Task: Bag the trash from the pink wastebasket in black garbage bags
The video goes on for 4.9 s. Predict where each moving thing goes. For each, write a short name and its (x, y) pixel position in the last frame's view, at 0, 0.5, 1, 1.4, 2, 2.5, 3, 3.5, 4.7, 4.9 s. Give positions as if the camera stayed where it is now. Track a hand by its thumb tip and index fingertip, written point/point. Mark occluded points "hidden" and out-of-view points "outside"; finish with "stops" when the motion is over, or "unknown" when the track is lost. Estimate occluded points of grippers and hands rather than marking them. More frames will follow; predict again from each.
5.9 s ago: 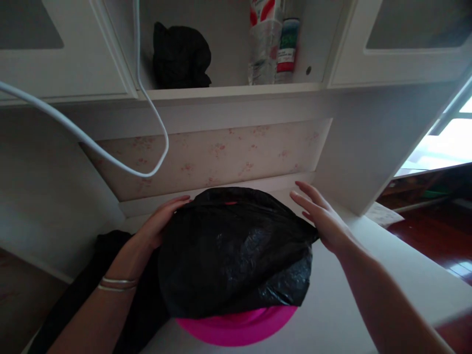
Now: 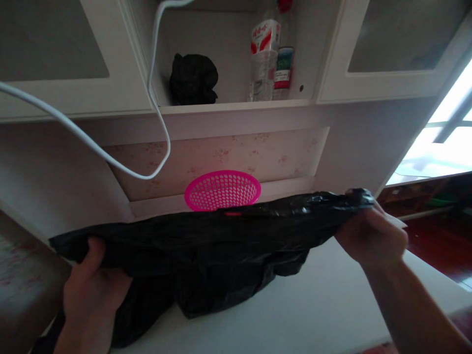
filled black garbage bag: (221, 256) (225, 283) (245, 292) (244, 294) (234, 279) (230, 263) (238, 261) (239, 254) (240, 271) (239, 271)
right hand: (355, 203)/(347, 195) (336, 234)/(317, 207) (251, 233)/(248, 226) (227, 226)/(228, 207) (248, 249)/(250, 247) (241, 223)/(239, 229) (256, 256)/(249, 253) (238, 254)/(235, 251) (299, 285)/(304, 314) (300, 286)/(298, 289)

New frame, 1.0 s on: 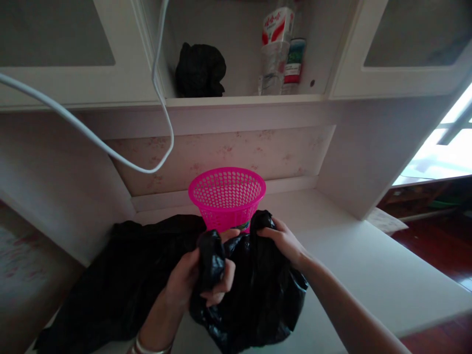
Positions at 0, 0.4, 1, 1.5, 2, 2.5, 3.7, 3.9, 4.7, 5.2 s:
filled black garbage bag: (254, 290) (251, 289) (236, 269) (232, 254) (240, 252) (242, 247) (245, 265) (244, 265) (248, 267) (250, 269)
left hand: (195, 243)/(236, 243) (257, 243)/(266, 246) (251, 234)/(256, 224) (265, 312)/(263, 285) (231, 248)/(252, 226) (245, 246)/(253, 235) (210, 220)/(211, 226) (210, 223)/(207, 222) (236, 279)/(234, 258) (240, 278)/(238, 258)
right hand: (257, 230)/(254, 224) (234, 223)/(234, 204) (256, 247)/(259, 245) (250, 221)/(247, 226) (265, 255)/(258, 251) (245, 252)/(242, 249) (306, 284)/(310, 312) (306, 285)/(304, 288) (256, 277)/(251, 251) (260, 276)/(256, 253)

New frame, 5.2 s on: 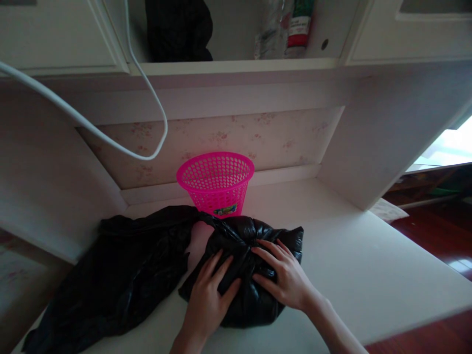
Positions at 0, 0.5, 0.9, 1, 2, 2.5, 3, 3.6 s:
filled black garbage bag: (243, 269) (294, 250) (300, 240) (299, 240) (301, 244) stops
empty black garbage bag: (117, 275) (117, 275) (117, 275) (117, 275) (96, 292) (85, 301) (99, 320) (111, 330)
pink mesh wastebasket: (216, 185) (216, 185) (216, 185) (216, 185) (219, 213) (225, 218) stops
left hand: (233, 278)/(232, 256) (284, 264)/(271, 238) (219, 283)/(219, 266) (204, 283)/(202, 268) unknown
right hand: (255, 276)/(251, 250) (306, 240)/(301, 228) (314, 222)/(317, 210) (307, 220)/(311, 205) (239, 236)/(239, 222) (202, 321)/(199, 325) (183, 300)/(195, 274) (194, 303)/(184, 304)

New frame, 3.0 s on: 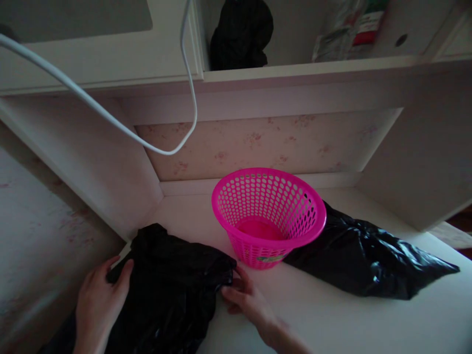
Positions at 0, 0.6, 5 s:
empty black garbage bag: (162, 290) (173, 301) (230, 192)
left hand: (131, 264)/(124, 261) (152, 262)/(146, 250) (173, 184)/(188, 178)
right hand: (223, 289)/(228, 267) (239, 294)/(227, 293) (281, 215)/(272, 205)

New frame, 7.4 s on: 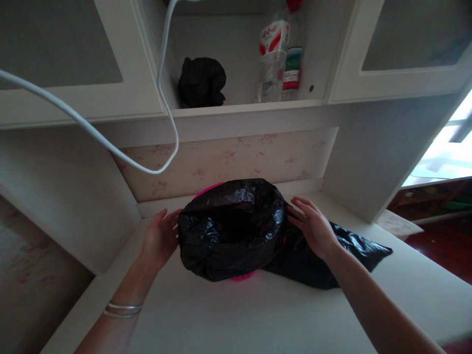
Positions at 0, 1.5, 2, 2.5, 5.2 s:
empty black garbage bag: (233, 228) (237, 253) (233, 245) (234, 246) (211, 268)
pink mesh wastebasket: (239, 273) (234, 254) hidden hidden hidden
left hand: (176, 212)/(185, 213) (175, 222)/(178, 223) (217, 277)/(228, 249) (228, 260)/(225, 260) (223, 329)/(238, 312)
right hand: (293, 202)/(291, 199) (276, 191)/(275, 195) (266, 328)/(239, 277) (252, 297)/(266, 283) (270, 297)/(267, 291)

